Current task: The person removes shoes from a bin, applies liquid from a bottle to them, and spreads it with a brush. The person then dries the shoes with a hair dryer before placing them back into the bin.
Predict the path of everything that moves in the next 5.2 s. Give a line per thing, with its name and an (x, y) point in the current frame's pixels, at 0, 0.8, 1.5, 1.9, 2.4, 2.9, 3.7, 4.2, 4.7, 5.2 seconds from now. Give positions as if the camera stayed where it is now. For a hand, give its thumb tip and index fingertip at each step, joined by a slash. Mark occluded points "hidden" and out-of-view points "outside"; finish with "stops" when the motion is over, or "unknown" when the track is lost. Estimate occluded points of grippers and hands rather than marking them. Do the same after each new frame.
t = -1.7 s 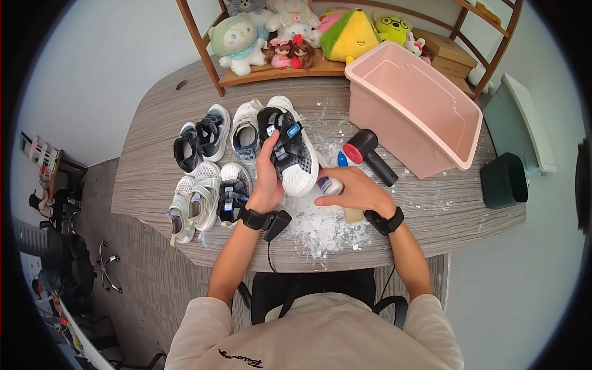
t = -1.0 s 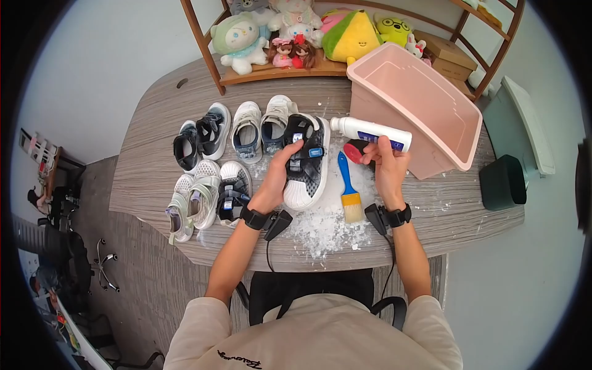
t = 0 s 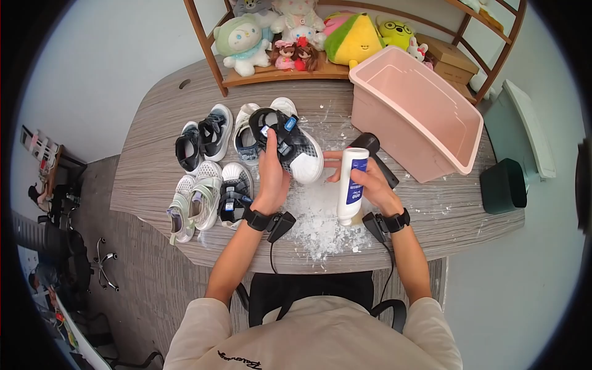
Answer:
black sneaker with white toe cap: (288, 144) (317, 149) (316, 148) (316, 149) (315, 146) (314, 138) (308, 155) (300, 151) (301, 151) (310, 158)
white bottle with blue label: (352, 185) (376, 158) (380, 139) (374, 136) (378, 135) (374, 139) (372, 142) (357, 159) (354, 165) (373, 138)
left hand: (270, 132)/(291, 129) (261, 131)/(304, 135) (287, 145)/(304, 136) (290, 142)/(302, 134) (287, 143)/(300, 134) (280, 138)/(302, 133) (295, 142)/(311, 144) (289, 139)/(302, 141) (287, 140)/(306, 141) (299, 142)/(313, 143)
right hand: (348, 170)/(330, 162) (378, 137)/(356, 133) (389, 135)/(379, 135) (372, 137)/(369, 131) (372, 136)/(377, 122) (377, 137)/(372, 126) (381, 143)/(373, 126) (367, 160)/(351, 146) (365, 162)/(346, 151) (384, 140)/(372, 123)

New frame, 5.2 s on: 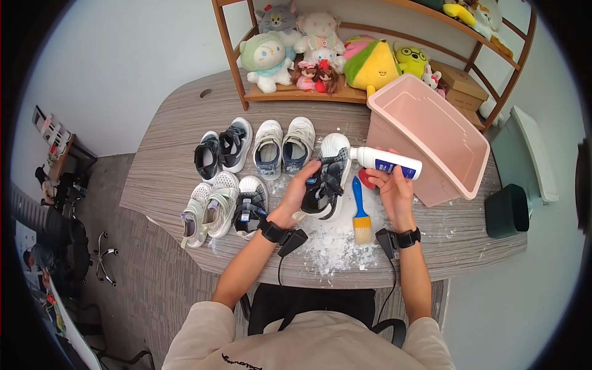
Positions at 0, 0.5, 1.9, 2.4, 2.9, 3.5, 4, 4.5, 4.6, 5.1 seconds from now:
white bottle with blue label: (387, 163) (381, 166) (371, 178) (370, 178) (370, 178) hidden hidden (369, 178) (369, 178) (380, 166)
right hand: (396, 165)/(386, 148) (392, 167)/(381, 152) (380, 173)/(370, 167) stops

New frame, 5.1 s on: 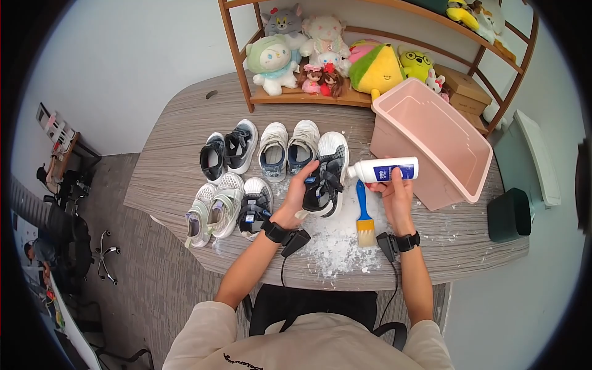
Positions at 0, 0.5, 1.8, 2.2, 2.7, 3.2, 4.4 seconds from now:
white bottle with blue label: (384, 169) (387, 164) (367, 197) (361, 203) (346, 211) stops
black and red hair dryer: (374, 185) (374, 185) (374, 185) (374, 185) (374, 185) (374, 185) (383, 160)
right hand: (395, 167)/(383, 159) (393, 167)/(385, 154) (365, 190)/(362, 177) (350, 192)/(355, 179) (357, 197)/(362, 185) (363, 195)/(374, 196) (396, 165)/(374, 168)

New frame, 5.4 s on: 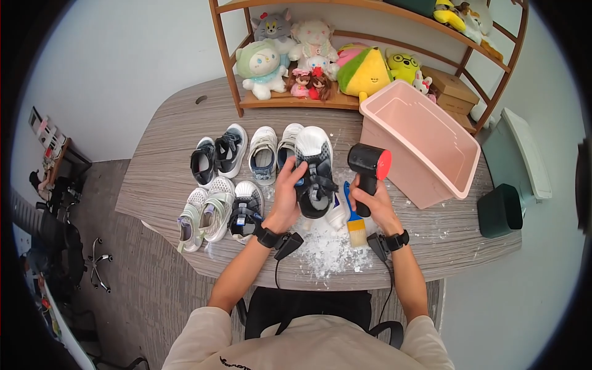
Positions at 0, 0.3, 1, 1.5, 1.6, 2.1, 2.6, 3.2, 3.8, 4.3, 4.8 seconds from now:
black sneaker with white toe cap: (314, 172) (315, 165) (330, 166) (340, 206) (345, 210) (333, 218) (324, 220) (300, 200) (314, 193) (318, 213) (297, 233)
black and red hair dryer: (369, 168) (362, 170) (385, 161) (382, 160) (374, 162) (361, 165) (359, 169) (358, 216) (357, 173) (349, 170) (315, 177)
left hand: (301, 162)/(303, 157) (301, 163)/(302, 148) (317, 176)/(322, 168) (327, 192)/(333, 170) (322, 191)/(329, 167) (327, 180)/(342, 168) (326, 180)/(325, 163) (265, 151)/(284, 155) (275, 151)/(287, 153) (312, 212)/(306, 193) (279, 228)/(277, 211)
right hand: (351, 190)/(354, 186) (341, 200)/(344, 181) (372, 167)/(368, 166) (373, 165)/(366, 167) (371, 168)/(359, 171) (345, 184)/(346, 183) (353, 181)/(349, 186) (367, 242)/(358, 233) (340, 208)/(346, 193) (341, 201)/(347, 189) (314, 204)/(318, 193)

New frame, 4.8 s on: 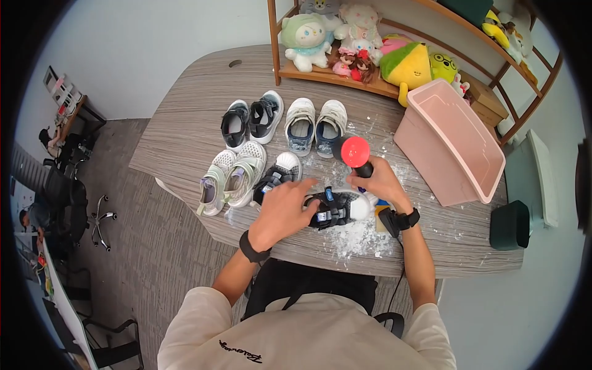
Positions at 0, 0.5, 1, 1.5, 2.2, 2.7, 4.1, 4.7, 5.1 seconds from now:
black sneaker with white toe cap: (337, 208) (331, 204) (331, 204) (331, 204) (296, 189) (285, 185) (260, 178) stops
black sneaker with white toe cap: (277, 176) (279, 185) (271, 181) (300, 183) (323, 182) (320, 184) (293, 182) stops
black and red hair dryer: (357, 155) (362, 187) (357, 203) (379, 180) (399, 179) (422, 166) (412, 172) (424, 172) (424, 172)
white mesh sneaker with pale green strap: (244, 174) (244, 174) (244, 174) (244, 174) (244, 174) (244, 174) (248, 168) (371, 192) (377, 174)
left hand: (314, 201)/(314, 184) (283, 210)/(275, 181) (280, 216)/(286, 191) (308, 229)/(319, 206) (327, 224)/(338, 210) (321, 221)/(333, 206) (251, 185)/(249, 163) (366, 213)/(369, 187) (375, 185)/(373, 162)
right hand: (350, 182)/(355, 173) (357, 210)/(361, 197) (353, 221)/(355, 202) (350, 201)/(353, 187) (370, 196)/(373, 182) (394, 177)/(396, 172) (407, 188)/(417, 176) (382, 208)/(394, 203) (373, 215)/(389, 212)

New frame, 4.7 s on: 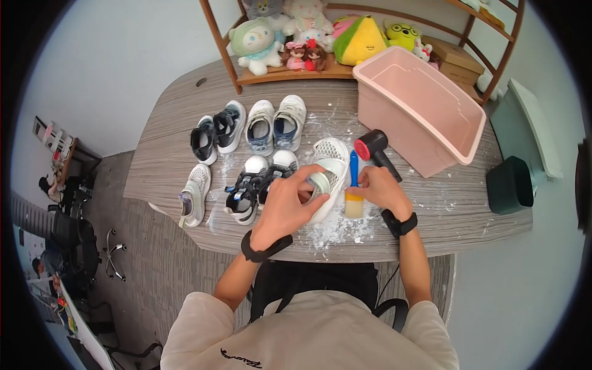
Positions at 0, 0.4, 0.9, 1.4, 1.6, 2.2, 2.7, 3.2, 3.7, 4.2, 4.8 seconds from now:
brush with blue handle: (354, 188) (351, 194) (361, 177) (372, 151) (368, 131) (352, 143) (340, 162) (360, 137) (391, 138) (356, 164) (354, 152)
white mesh sneaker with pale green strap: (326, 177) (336, 157) (304, 153) (314, 157) (321, 150) (320, 149) (320, 146) (322, 153) (326, 158) (319, 177) (329, 188)
left hand: (323, 198)/(321, 172) (334, 169)/(327, 146) (306, 168)/(297, 148) (311, 168)/(305, 146) (321, 160)/(315, 138) (318, 161)/(313, 140) (312, 154)/(314, 141) (313, 160)/(315, 149) (313, 175)/(317, 174) (322, 171)/(324, 168) (325, 189)/(330, 183)
right hand: (352, 192)/(366, 185) (343, 201)/(362, 194) (352, 179)/(366, 179) (364, 146)/(363, 147) (370, 130)/(367, 122) (353, 147)/(349, 137) (339, 167)/(333, 161) (360, 143)/(358, 126) (397, 135)/(385, 126) (353, 160)/(344, 161) (353, 152)/(345, 143)

